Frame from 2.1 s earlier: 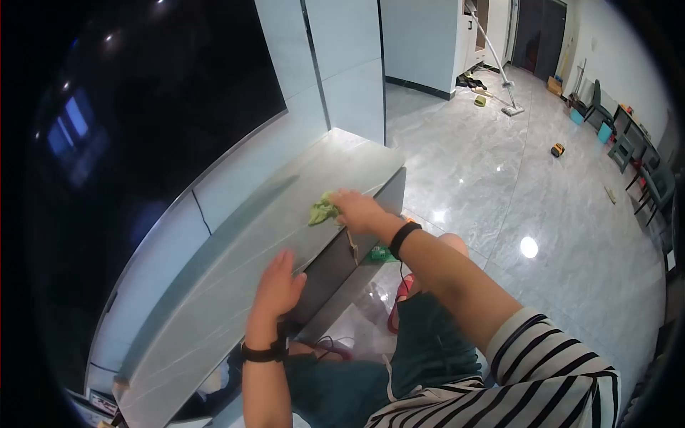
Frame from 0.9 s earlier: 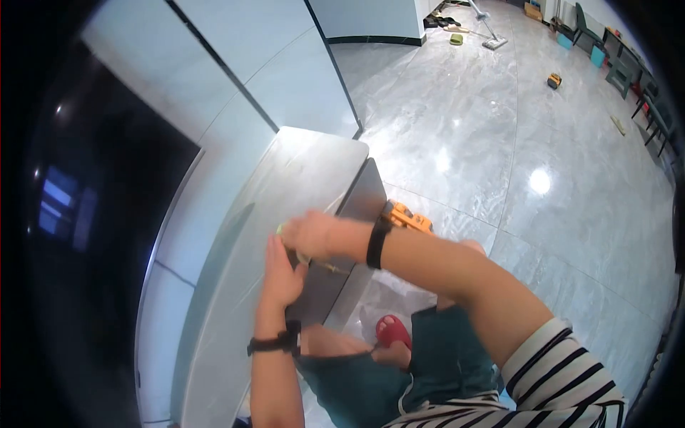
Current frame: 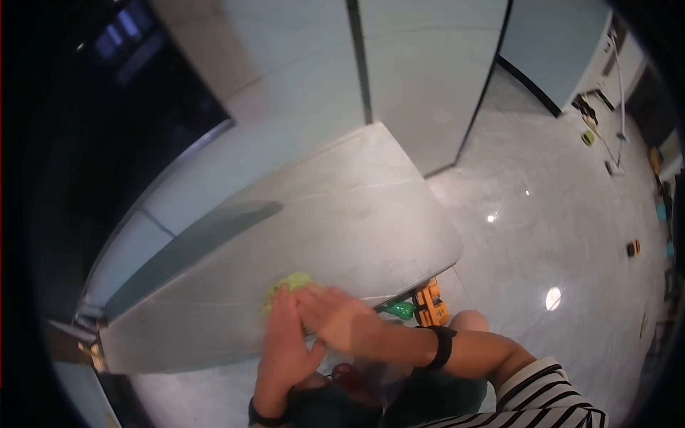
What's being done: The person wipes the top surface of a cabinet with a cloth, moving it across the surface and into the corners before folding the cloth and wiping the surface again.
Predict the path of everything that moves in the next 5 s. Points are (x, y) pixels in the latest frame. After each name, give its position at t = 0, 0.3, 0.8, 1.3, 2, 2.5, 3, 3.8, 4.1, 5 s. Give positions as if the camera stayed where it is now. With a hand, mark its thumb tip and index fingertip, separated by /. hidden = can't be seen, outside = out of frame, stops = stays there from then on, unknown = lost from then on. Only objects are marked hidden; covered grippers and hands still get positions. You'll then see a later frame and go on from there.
light green cleaning cloth: (289, 288) (304, 312) (293, 308) (259, 192) (270, 267) (280, 291) (240, 186) (243, 208) (266, 274) (283, 273)
left hand: (325, 339)/(294, 294) (323, 358)/(297, 320) (341, 361)/(308, 317) (281, 223)/(271, 196) (287, 313)/(279, 273) (300, 337)/(287, 300) (264, 206)/(262, 198) (266, 240)/(259, 212) (289, 328)/(277, 284) (309, 324)/(293, 282)
right hand: (318, 327)/(301, 303) (339, 333)/(320, 319) (335, 322)/(325, 313) (277, 202)/(280, 200) (301, 274)/(302, 271) (307, 301)/(307, 296) (262, 185)/(263, 180) (263, 209)/(263, 209) (302, 293)/(299, 287) (308, 294)/(302, 284)

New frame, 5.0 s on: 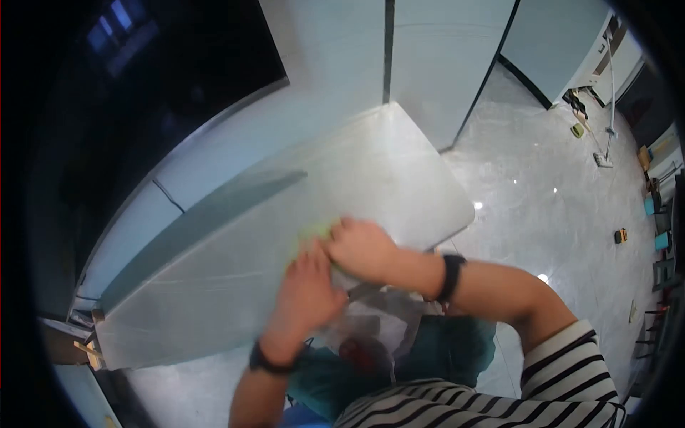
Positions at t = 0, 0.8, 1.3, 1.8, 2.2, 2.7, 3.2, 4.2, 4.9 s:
light green cleaning cloth: (315, 235) (282, 300) (426, 225) (314, 290) (408, 239) (405, 157) (379, 104) (425, 175) (383, 104)
left hand: (338, 287)/(321, 246) (316, 348)/(307, 307) (443, 280)/(435, 237) (346, 346)/(336, 305) (433, 294)/(420, 251) (425, 189)/(404, 161) (403, 126)/(386, 111) (440, 224)/(429, 185) (405, 134)/(389, 110)
right hand: (338, 256)/(331, 247) (303, 313)/(299, 306) (450, 246)/(444, 237) (338, 311)/(335, 304) (439, 252)/(434, 246) (420, 159)/(419, 160) (399, 110)/(395, 108) (447, 187)/(445, 184) (398, 112)/(394, 111)

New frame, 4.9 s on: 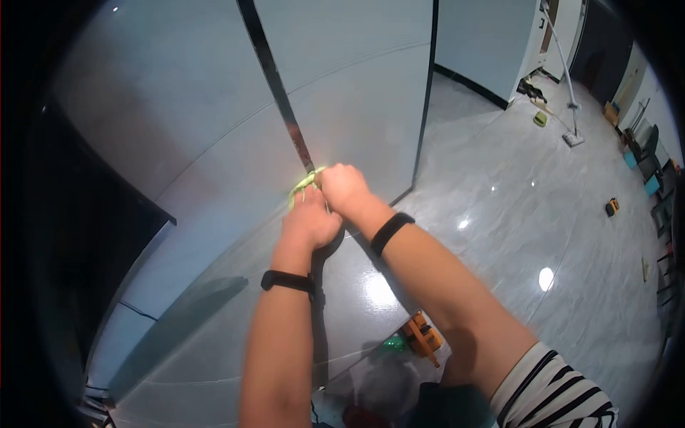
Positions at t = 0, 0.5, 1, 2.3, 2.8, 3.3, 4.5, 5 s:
light green cleaning cloth: (307, 184) (387, 315) (352, 275) (284, 352) (267, 318) (240, 260) (240, 320) (240, 326)
left hand: (337, 214)/(317, 188) (404, 367)/(392, 327) (382, 319)/(361, 281) (324, 387)/(297, 359) (299, 357)/(273, 324) (274, 291)/(256, 269) (278, 353)/(257, 322) (271, 357)/(257, 328)
right hand: (326, 188)/(323, 187) (425, 322)/(413, 318) (379, 278)/(376, 274) (319, 354)/(303, 350) (293, 325)/(288, 320) (259, 276)/(257, 266) (264, 324)/(265, 316) (260, 322)/(263, 315)

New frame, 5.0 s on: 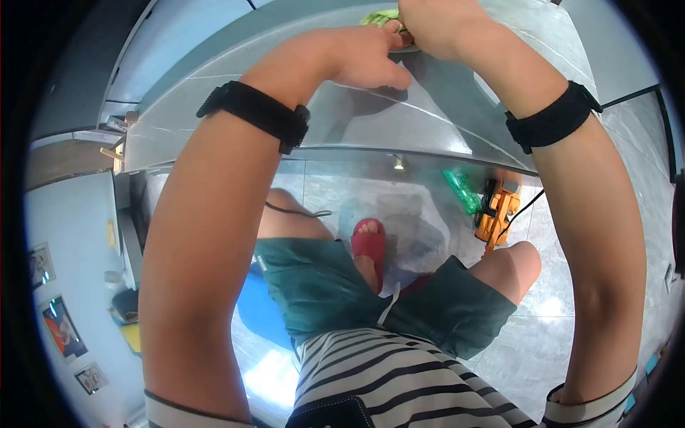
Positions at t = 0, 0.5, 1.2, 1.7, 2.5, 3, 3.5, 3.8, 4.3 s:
light green cleaning cloth: (385, 21) (370, 11) (380, 24) (317, 104) (462, 18) (386, 107) (422, 60) (463, 5) (431, 34)
left hand: (395, 78)/(398, 43) (343, 62)/(346, 69) (367, 89)/(386, 51) (303, 165)/(326, 112) (443, 55)/(460, 46) (333, 160)/(379, 130) (370, 121)/(412, 91) (435, 51)/(459, 44) (410, 96)/(430, 81)
right hand: (416, 34)/(424, 32) (419, 31)/(423, 36) (409, 49)/(419, 52) (322, 146)/(333, 131) (474, 43)/(477, 49) (380, 147)/(390, 147) (425, 98)/(429, 95) (473, 32)/(480, 33) (440, 65)/(448, 65)

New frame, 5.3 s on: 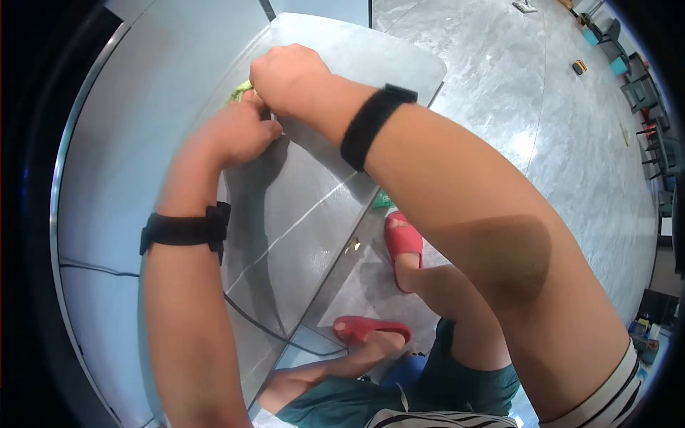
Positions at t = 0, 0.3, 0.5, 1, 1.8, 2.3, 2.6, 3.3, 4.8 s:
light green cleaning cloth: (242, 92) (241, 92) (249, 138) (262, 335) (214, 420) (219, 420) (233, 417) (228, 413) outside
left hand: (273, 130)/(270, 112) (270, 130)/(273, 111) (280, 190)/(289, 154) (313, 370)/(275, 334) outside/(220, 423) outside/(224, 417) outside/(243, 411) (271, 426)/(241, 416) outside
right hand: (269, 96)/(272, 89) (269, 96)/(271, 90) (280, 144)/(286, 138) (298, 342)/(297, 333) (227, 419)/(227, 412) (230, 416)/(232, 411) (252, 416)/(253, 410) (248, 420)/(244, 420) outside

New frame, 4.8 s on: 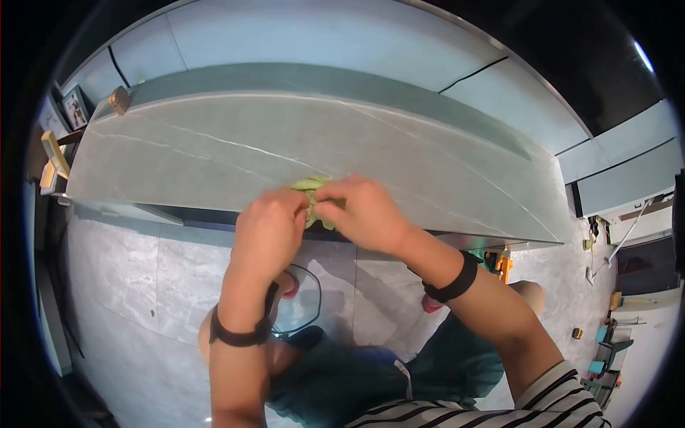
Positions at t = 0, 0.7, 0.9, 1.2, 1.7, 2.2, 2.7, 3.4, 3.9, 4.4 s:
light green cleaning cloth: (312, 198) (334, 196) (347, 176) (345, 194) (356, 138) (343, 176) (255, 166) (304, 197) (255, 186) (338, 193)
left hand: (300, 216)/(301, 204) (298, 209)/(302, 192) (318, 190)/(320, 169) (308, 193)/(318, 173) (323, 160)/(328, 145) (357, 215)/(363, 200) (251, 193)/(252, 179) (312, 223)/(313, 216) (248, 204)/(248, 191) (340, 224)/(345, 212)
right hand: (322, 209)/(320, 197) (364, 196)/(361, 185) (371, 165)/(368, 150) (361, 204)/(353, 179) (390, 184)/(368, 166) (385, 221)/(374, 204) (273, 184)/(269, 176) (340, 217)/(329, 210) (271, 195)/(267, 194) (368, 220)/(365, 214)

